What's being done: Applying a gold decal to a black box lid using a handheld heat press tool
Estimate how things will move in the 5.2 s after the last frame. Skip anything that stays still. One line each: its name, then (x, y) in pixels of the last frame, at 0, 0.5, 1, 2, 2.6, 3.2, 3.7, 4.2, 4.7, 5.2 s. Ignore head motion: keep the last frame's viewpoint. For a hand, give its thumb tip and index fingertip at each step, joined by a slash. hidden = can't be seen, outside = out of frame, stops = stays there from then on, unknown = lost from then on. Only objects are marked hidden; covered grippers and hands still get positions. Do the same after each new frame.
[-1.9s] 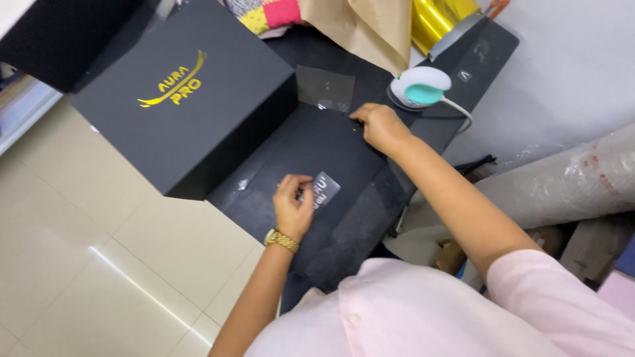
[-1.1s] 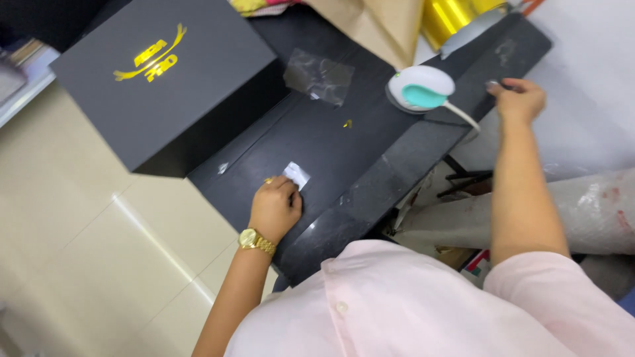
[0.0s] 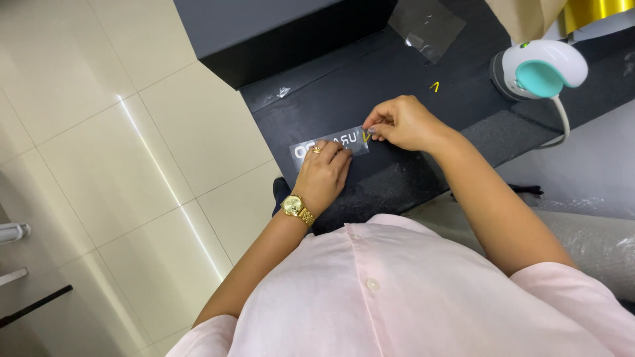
small gold letter piece: (366, 135) (358, 133) (363, 168) (355, 165) (356, 163) (361, 162) (437, 142) (457, 126) (374, 126) (359, 134)
small clear backing square: (368, 134) (357, 130) (363, 168) (355, 165) (355, 163) (359, 162) (417, 129) (452, 94) stops
left hand: (349, 158)/(349, 155) (354, 139)/(350, 132) (359, 160)/(361, 154) (355, 160)/(361, 164) (353, 165)/(355, 156) (357, 162)/(360, 157) (411, 120)/(408, 126) (436, 78)/(450, 75) (373, 174)/(362, 146) (371, 178)/(359, 148)
right hand: (372, 130)/(366, 127) (365, 133)/(363, 128) (370, 169)/(368, 160) (363, 162)/(354, 160) (363, 165)/(360, 167) (368, 168)/(365, 170) (438, 143)/(440, 142) (464, 128)/(464, 124) (379, 122)/(382, 121) (362, 128)/(365, 130)

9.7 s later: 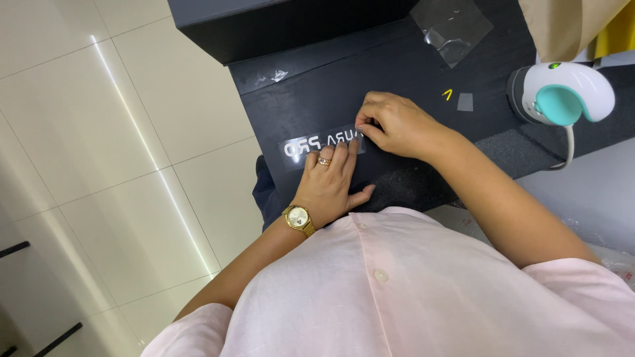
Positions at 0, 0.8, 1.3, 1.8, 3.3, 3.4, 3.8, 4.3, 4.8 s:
clear decal sheet with gold lettering: (321, 145) (322, 144) (322, 144) (322, 145) (321, 144) (321, 144) (322, 144) (335, 152) (331, 171)
small gold letter piece: (358, 134) (358, 133) (358, 133) (358, 134) (357, 131) (357, 131) (356, 132) (355, 137) (372, 161)
left hand: (373, 187)/(355, 143) (373, 186)/(356, 143) (373, 186)/(356, 142) (372, 185)/(355, 142) (349, 148)/(354, 133) (348, 150)/(354, 132) (349, 149)/(349, 128) (346, 172)/(348, 171) (364, 203)/(361, 160)
right hand: (363, 126)/(366, 129) (362, 126)/(366, 130) (361, 127)/(364, 128) (361, 128)/(361, 127) (371, 135)/(363, 131) (372, 136)/(363, 134) (376, 138)/(364, 135) (382, 145)/(370, 130) (401, 159)/(399, 139)

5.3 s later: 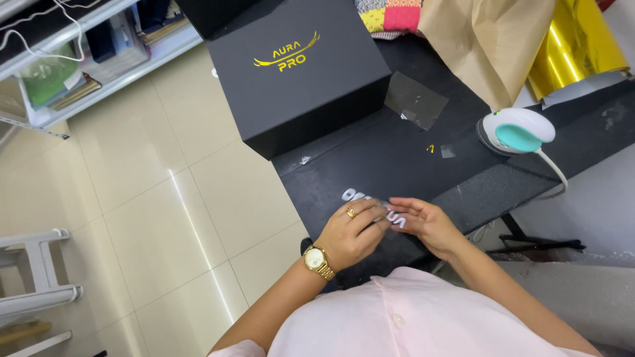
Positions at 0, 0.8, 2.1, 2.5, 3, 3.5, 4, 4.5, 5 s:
black box with gold logo: (300, 74) (300, 74) (340, 148) (357, 167) (366, 188) (363, 183) (364, 196) (375, 210) (408, 198)
clear decal sheet with gold lettering: (375, 208) (370, 180) (470, 199) (482, 202) (497, 212) (460, 215) (343, 96) (472, 31) (480, 6)
small gold letter piece: (399, 221) (376, 204) hidden hidden hidden hidden hidden hidden hidden
left hand: (388, 228)/(390, 223) (362, 187)/(359, 194) (297, 227)/(296, 209) (321, 252)/(315, 263) (328, 274)/(332, 272) (324, 268)/(317, 278) (327, 269)/(315, 282) (337, 295)/(307, 286) (291, 230)/(301, 213)
right hand: (398, 224)/(392, 200) (366, 155)/(362, 148) (467, 193)/(468, 176) (489, 197)/(484, 192) (500, 208)/(499, 204) (461, 181)/(449, 183) (373, 120)/(376, 119) (473, 57)/(478, 52) unknown

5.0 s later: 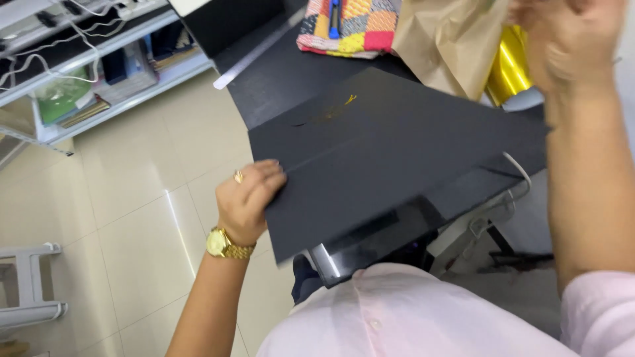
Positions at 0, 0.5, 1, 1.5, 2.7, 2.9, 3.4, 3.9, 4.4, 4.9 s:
black box with gold logo: (367, 154) (293, 81) (302, 90) stops
clear decal sheet with gold lettering: (427, 19) outside (300, 76) (281, 43) stops
left hand: (272, 185)/(281, 176) outside (219, 59)/(200, 37) (250, 66)/(199, 51) (254, 61)/(198, 54) stops

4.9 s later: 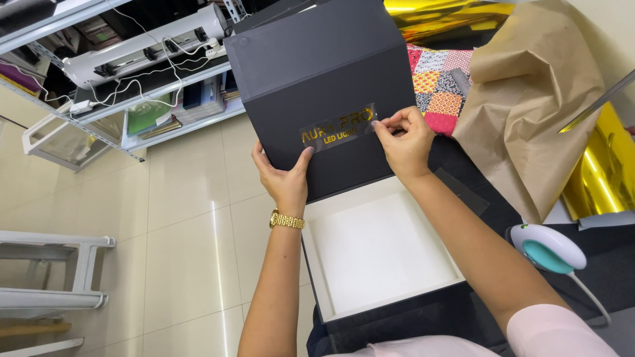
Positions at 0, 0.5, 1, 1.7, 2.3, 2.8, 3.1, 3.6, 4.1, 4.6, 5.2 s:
black box with gold logo: (352, 180) (352, 180) (352, 180) (357, 183) (357, 185) (355, 183) (356, 194) (367, 223) (368, 223) (368, 222) (363, 221)
white and teal mini heat press: (548, 248) (548, 248) (548, 248) (548, 248) (547, 248) (546, 248) (557, 212) (345, 148) (334, 152) (327, 157) (326, 151)
left hand: (311, 147)/(260, 136) (313, 147)/(260, 137) (314, 148)/(262, 138) (313, 149)/(264, 140) (306, 150)/(270, 149) (307, 170)/(288, 143) (307, 177)/(294, 155) (322, 193)/(306, 170) stops
right hand: (377, 124)/(390, 123) (377, 123)/(390, 123) (376, 123)/(391, 123) (311, 178)/(308, 143) (469, 196)/(490, 167) (538, 227)/(563, 239) (543, 186)/(583, 202) (334, 145)/(357, 131) (326, 148)/(346, 137) (316, 150)/(336, 138) (316, 147)/(336, 139)

